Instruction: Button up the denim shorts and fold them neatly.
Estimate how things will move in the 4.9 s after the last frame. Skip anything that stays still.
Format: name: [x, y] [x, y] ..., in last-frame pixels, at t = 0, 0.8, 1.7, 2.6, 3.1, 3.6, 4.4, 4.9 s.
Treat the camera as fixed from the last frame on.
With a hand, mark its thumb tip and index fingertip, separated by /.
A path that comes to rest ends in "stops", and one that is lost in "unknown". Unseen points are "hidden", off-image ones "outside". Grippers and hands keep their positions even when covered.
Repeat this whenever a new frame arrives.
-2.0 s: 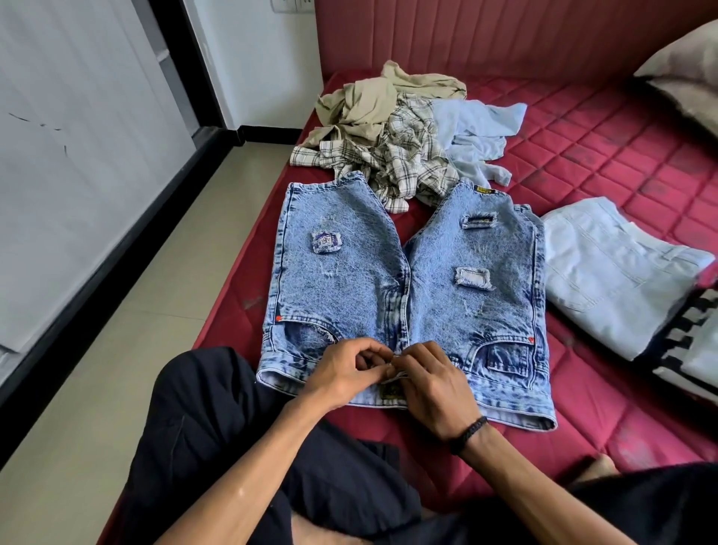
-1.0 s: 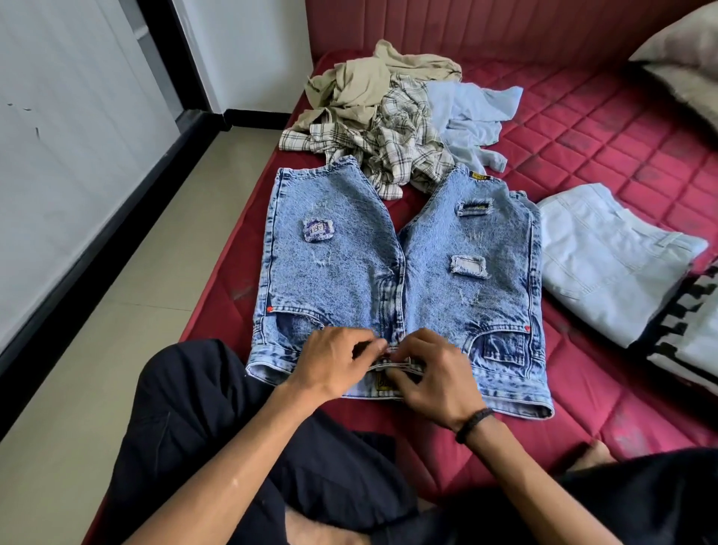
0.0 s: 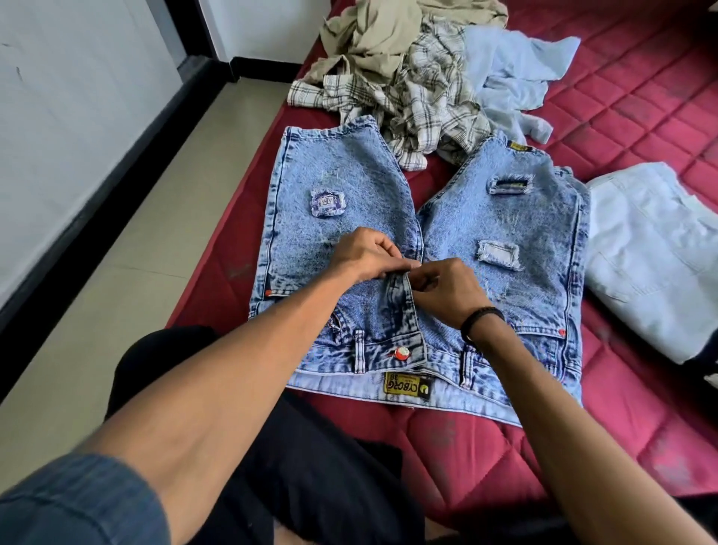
left hand: [415, 260]/[395, 258] [415, 271]/[399, 258] [359, 381]/[389, 319] unknown
right hand: [415, 291]/[406, 284] [417, 302]/[411, 297] [501, 406]/[458, 360] unknown

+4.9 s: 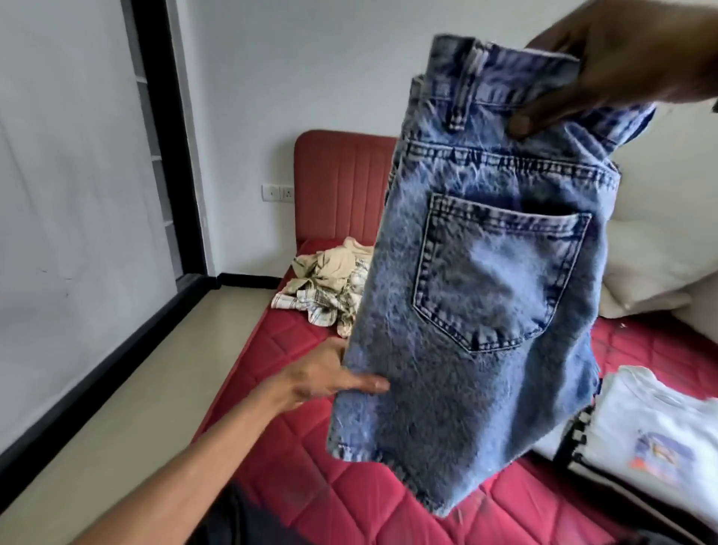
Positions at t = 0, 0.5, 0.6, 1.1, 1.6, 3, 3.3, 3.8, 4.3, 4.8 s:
blue acid-wash denim shorts: [482, 287] [377, 380] [365, 410] [360, 405] [359, 406] [359, 401] [364, 409] [394, 378] [409, 368] [409, 374]
left hand: [380, 391]/[385, 370] [309, 393]/[299, 394] [323, 408]/[307, 378] [357, 506]/[354, 448] [299, 491]/[317, 475] [322, 505]/[311, 475] [288, 436]/[252, 426] [333, 355]/[336, 353] [418, 312]/[411, 320] [427, 350]/[415, 330]
right hand: [513, 143]/[511, 122] [435, 305]/[439, 295] [431, 339]/[431, 318] [404, 463]/[406, 461] [411, 454]/[397, 456] [399, 426]/[392, 414] [391, 494]/[379, 448] [370, 458]/[366, 440] [431, 378]/[420, 402] [442, 357]/[455, 385]

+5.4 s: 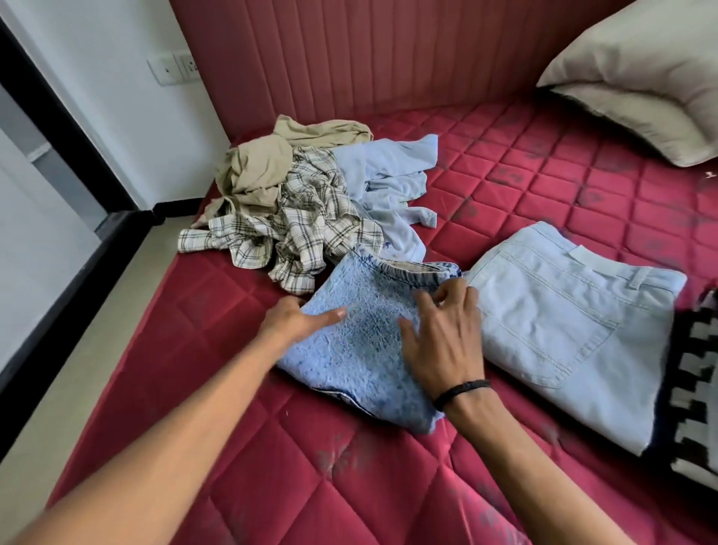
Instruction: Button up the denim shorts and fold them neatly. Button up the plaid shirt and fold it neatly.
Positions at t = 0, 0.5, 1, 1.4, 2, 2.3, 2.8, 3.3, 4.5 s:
blue acid-wash denim shorts: [370, 337] [397, 348] [563, 284] outside outside outside outside outside outside
left hand: [349, 308]/[302, 308] [512, 389]/[459, 339] [561, 339]/[606, 396] outside outside outside outside [632, 401]/[601, 349] [285, 319]/[284, 303]
right hand: [404, 319]/[419, 306] [451, 232]/[390, 291] outside outside outside outside outside [681, 388]/[691, 361] [354, 313]/[353, 305]

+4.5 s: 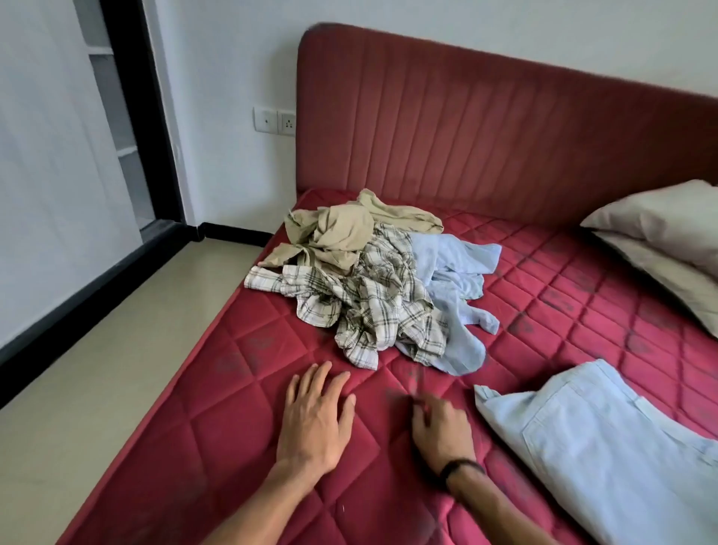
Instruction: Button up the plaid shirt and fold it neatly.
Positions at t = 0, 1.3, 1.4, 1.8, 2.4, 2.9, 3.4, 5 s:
cream plaid shirt: [376, 298] [394, 413] [389, 423] [396, 439] [370, 398] [247, 277] outside outside
left hand: [350, 398]/[346, 379] [335, 539]/[333, 498] outside outside [384, 500]/[358, 502] unknown

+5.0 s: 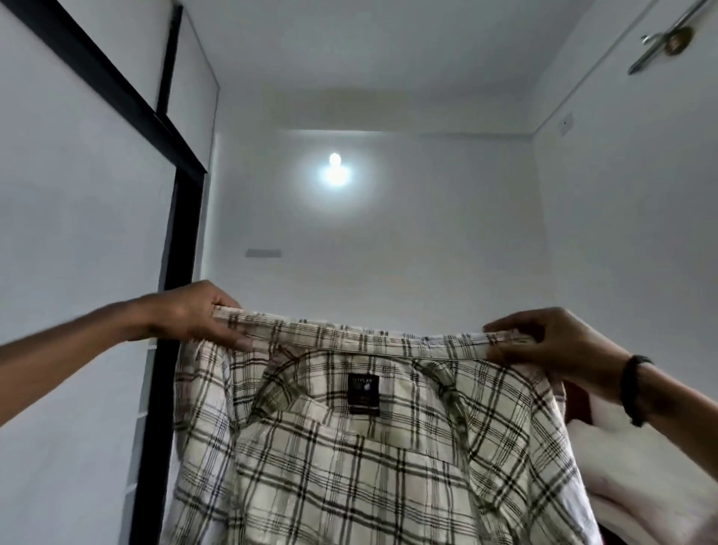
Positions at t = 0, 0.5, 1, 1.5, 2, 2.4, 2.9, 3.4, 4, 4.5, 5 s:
cream plaid shirt: [376, 449] outside outside outside outside outside outside outside outside outside outside

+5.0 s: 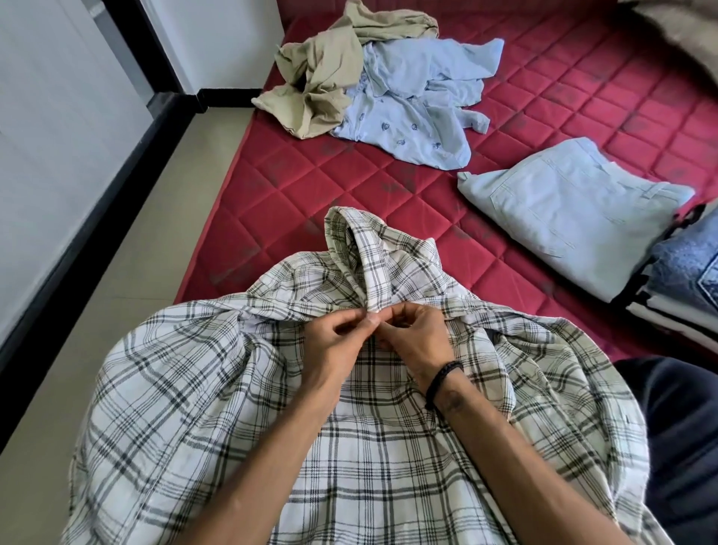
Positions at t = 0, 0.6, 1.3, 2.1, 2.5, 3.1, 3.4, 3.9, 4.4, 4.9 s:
cream plaid shirt: [368, 410] [368, 409] [370, 365] hidden hidden hidden hidden hidden [375, 278] [368, 262]
left hand: [374, 315]/[370, 310] [362, 304]/[362, 304] [333, 267]/[330, 238] unknown
right hand: [370, 320]/[378, 323] [372, 308]/[373, 316] [413, 228]/[422, 228] unknown

